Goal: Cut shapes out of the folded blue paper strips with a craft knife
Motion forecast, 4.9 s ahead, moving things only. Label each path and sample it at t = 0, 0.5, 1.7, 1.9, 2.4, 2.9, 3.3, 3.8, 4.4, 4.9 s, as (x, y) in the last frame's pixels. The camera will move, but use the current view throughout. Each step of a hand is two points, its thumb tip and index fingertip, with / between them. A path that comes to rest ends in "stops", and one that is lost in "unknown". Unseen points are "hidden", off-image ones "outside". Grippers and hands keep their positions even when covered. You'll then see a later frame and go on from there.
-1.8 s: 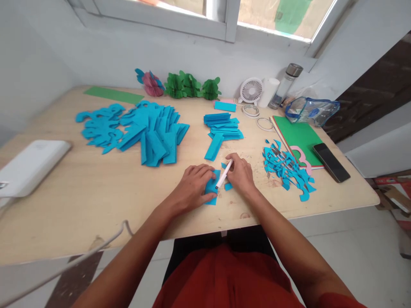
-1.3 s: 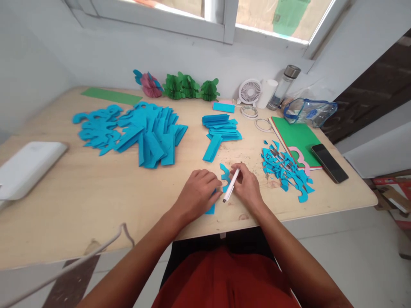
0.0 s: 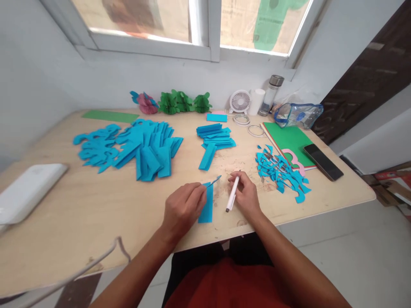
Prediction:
white pen-shaped craft knife: (233, 193) (230, 196) (213, 201) (213, 201) (212, 201) (211, 200) (212, 201) (211, 206) (219, 212) (217, 213)
curvy blue paper template: (213, 181) (207, 196) (205, 198) (205, 201) (206, 201) (206, 199) (206, 200) (206, 200) (208, 199) (210, 201)
left hand: (203, 192)/(206, 194) (197, 220)/(201, 220) (201, 221)/(204, 221) (201, 223)/(204, 227) (199, 220)/(204, 208) (205, 222)/(207, 208) (202, 222)/(207, 210) (200, 222)/(206, 209) (206, 218)/(209, 207) (204, 209)/(208, 193)
right hand: (231, 185)/(230, 177) (229, 186)/(227, 181) (211, 188)/(209, 185) (213, 189)/(209, 185) (215, 191)/(209, 185) (214, 190)/(208, 185) (213, 191)/(207, 186) (211, 192)/(205, 189) (214, 196)/(207, 192) (216, 199)/(205, 194)

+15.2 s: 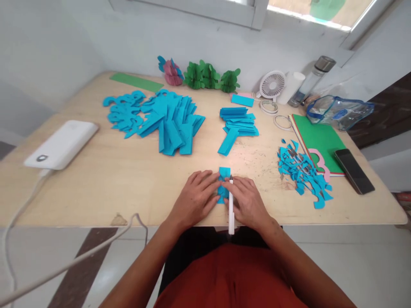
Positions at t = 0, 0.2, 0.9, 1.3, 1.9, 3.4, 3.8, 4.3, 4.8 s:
left hand: (217, 194)/(223, 184) (218, 196)/(224, 185) (217, 194)/(223, 185) (217, 194)/(223, 185) (218, 193)/(223, 183) (217, 191)/(222, 183) (216, 187)/(222, 181) (217, 183)/(221, 182) (217, 183)/(220, 182)

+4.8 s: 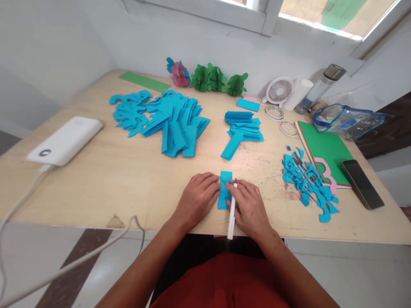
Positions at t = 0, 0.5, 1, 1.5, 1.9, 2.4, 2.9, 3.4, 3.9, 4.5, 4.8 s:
left hand: (219, 189)/(222, 188) (218, 190)/(222, 189) (218, 189)/(223, 188) (211, 197)/(223, 191) (210, 198)/(222, 192) (212, 198)/(221, 192) (211, 198)/(220, 193) (213, 199)/(221, 194) (214, 198)/(222, 193) (219, 201)/(223, 195) (219, 201)/(223, 194)

